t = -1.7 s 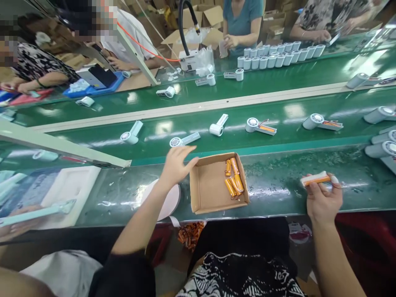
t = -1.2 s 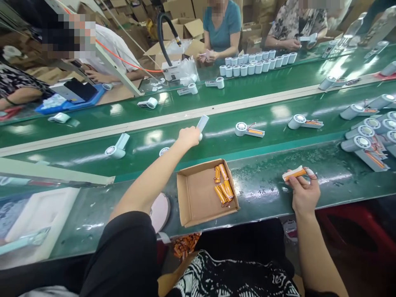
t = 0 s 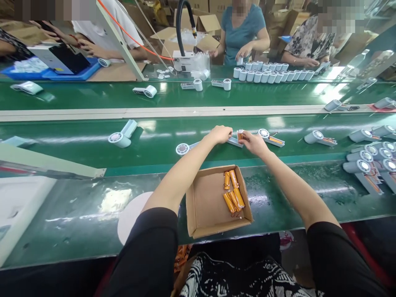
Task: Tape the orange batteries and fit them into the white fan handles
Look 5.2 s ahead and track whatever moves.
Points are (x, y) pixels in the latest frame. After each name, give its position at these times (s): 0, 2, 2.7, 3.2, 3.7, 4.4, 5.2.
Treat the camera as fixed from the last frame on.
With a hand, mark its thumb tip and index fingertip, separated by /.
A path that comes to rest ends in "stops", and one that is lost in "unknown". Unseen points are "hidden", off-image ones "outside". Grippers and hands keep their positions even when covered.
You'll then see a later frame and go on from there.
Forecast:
white tape roll: (136, 218) (165, 213) (182, 214) (190, 211) (196, 203) (147, 223) (183, 232)
orange battery: (241, 136) (300, 146) stops
orange battery: hidden hidden (235, 209) (236, 207) (239, 208) (282, 200) (248, 283)
white fan handle: (231, 139) (293, 143) stops
left hand: (229, 137)/(229, 137) (190, 231)/(171, 216) (176, 230)/(182, 222) (174, 229)/(192, 216) (178, 222)/(200, 214) (164, 241)/(164, 222) (242, 274)/(240, 280)
right hand: (241, 141)/(238, 135) (221, 182)/(225, 175) (231, 215)/(223, 203) (234, 217)/(231, 192) (233, 219)/(229, 196) (279, 200)/(280, 181) outside/(231, 272)

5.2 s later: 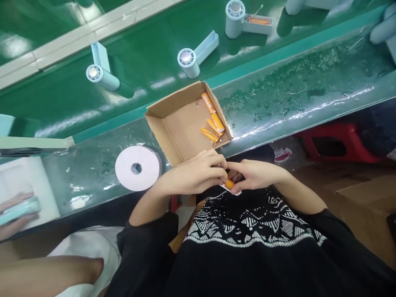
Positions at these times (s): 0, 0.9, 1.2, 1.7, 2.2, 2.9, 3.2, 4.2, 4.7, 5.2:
white tape roll: (138, 167) (138, 167) (138, 167) (138, 167) (138, 167) (138, 167) (122, 170) (118, 167) (116, 160) (118, 160)
orange battery: (230, 184) (241, 175) (269, 120) outside (231, 32) (210, 4) stops
white fan handle: (197, 55) (197, 55) (221, 36) (222, 62) (227, 58) (205, 20) (187, 7) stops
left hand: (223, 180)/(224, 184) (230, 149)/(228, 145) (218, 53)/(214, 52) (211, 68)/(214, 70) (220, 55)/(223, 57) (205, 45)/(204, 36) (137, 149)/(144, 149) (150, 174)/(133, 170) (156, 168)/(137, 164) (167, 168)/(143, 161)
right hand: (229, 194)/(218, 181) (240, 182)/(231, 170) (257, 147)/(253, 131) (247, 45)/(259, 22) (236, 60)/(234, 52) (239, 88)/(252, 101) (277, 115)/(276, 134) (177, 201)/(177, 180) (171, 202)/(191, 199) (206, 131)/(202, 121)

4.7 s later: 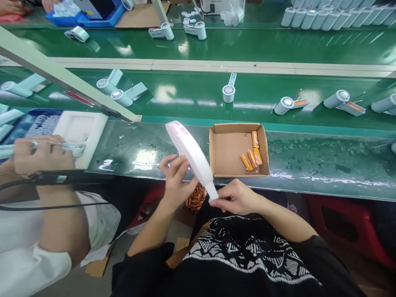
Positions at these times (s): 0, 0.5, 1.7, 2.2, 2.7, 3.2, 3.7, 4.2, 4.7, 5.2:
white tape roll: (189, 153) (191, 154) (216, 160) (211, 151) (227, 150) (180, 158) (194, 158) stops
orange battery: hidden hidden (255, 160) (266, 164) (303, 163) (283, 176) (271, 189) (294, 171) (317, 167) (344, 105)
white fan handle: (229, 88) (229, 88) (229, 88) (229, 88) (229, 88) (229, 88) (229, 88) (229, 88) (276, 85) (283, 114)
left hand: (197, 170)/(189, 162) (204, 175)/(195, 161) (204, 175)/(220, 166) (200, 169)/(217, 165) (222, 171)/(237, 164) (185, 178)/(183, 162) (258, 190)/(266, 191) unknown
right hand: (207, 206)/(217, 213) (245, 160)/(244, 151) (251, 173)/(244, 175) (250, 171)/(248, 150) (263, 156)/(280, 136) (256, 185)/(263, 160) (253, 203)/(257, 184) (273, 179)/(280, 167) (289, 172)/(294, 163) (306, 126)/(310, 118)

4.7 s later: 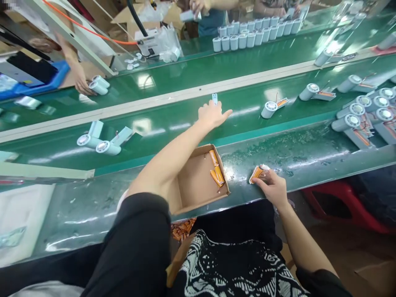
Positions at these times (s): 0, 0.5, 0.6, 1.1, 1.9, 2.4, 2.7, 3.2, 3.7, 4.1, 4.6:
white tape roll: (123, 200) (123, 200) (123, 200) (123, 200) (136, 202) (152, 206) (126, 199) (138, 202) (151, 200) (151, 202) (166, 202)
orange battery: (256, 174) (249, 125) (242, 116) (238, 124) (252, 124) stops
orange battery: hidden hidden hidden hidden hidden hidden hidden (169, 194) (182, 206) (184, 201) (208, 192)
white fan handle: (215, 101) (232, 125) (232, 125) (232, 122) (238, 123) stops
left hand: (228, 112)/(218, 107) (223, 127)/(225, 127) (226, 126)/(228, 126) (232, 118)/(234, 115) (145, 226)/(144, 206) (163, 220)/(154, 214) (167, 208)/(145, 195) (165, 213)/(152, 207) (163, 210)/(162, 204) (159, 212)/(169, 202) (196, 209)/(190, 199)
right hand: (252, 178)/(256, 167) (249, 132)/(251, 123) (241, 122)/(242, 113) (237, 127)/(237, 124) (269, 170)/(274, 184) (172, 261)/(185, 258) (198, 204)/(195, 193) (201, 185)/(204, 169) (206, 201)/(214, 183) (201, 200)/(195, 188) (221, 180)/(226, 162)

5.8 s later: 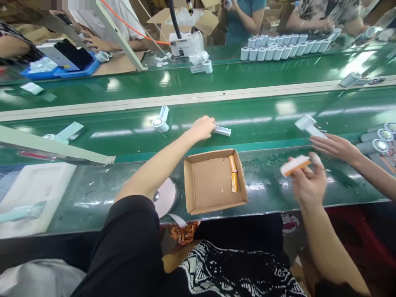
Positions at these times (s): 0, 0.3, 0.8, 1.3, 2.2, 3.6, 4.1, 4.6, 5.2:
white tape roll: (162, 196) (162, 196) (162, 196) (162, 196) (137, 191) (179, 194) (196, 205) (152, 199) (152, 199)
orange battery: (296, 166) (241, 126) (254, 123) (267, 121) stops
orange battery: (235, 182) (235, 182) (235, 182) (235, 182) hidden (218, 180) hidden hidden (266, 146)
white fan handle: (218, 130) (224, 132) (224, 129) (225, 147) stops
white fan handle: (161, 120) (161, 120) (161, 120) (161, 120) (161, 120) (161, 120) (161, 120) (161, 120) (215, 134)
left hand: (210, 135)/(212, 133) (222, 128)/(222, 129) (226, 124)/(227, 125) (179, 180)/(177, 171) (172, 205)/(152, 191) (176, 207)/(191, 201) (196, 224)/(195, 203) (192, 136)/(187, 126) (209, 133)/(218, 134)
right hand: (289, 169)/(303, 158) (236, 132)/(237, 121) (227, 137)/(228, 131) (275, 178)/(279, 189) (215, 206)/(217, 197) (211, 189)/(216, 188) unknown

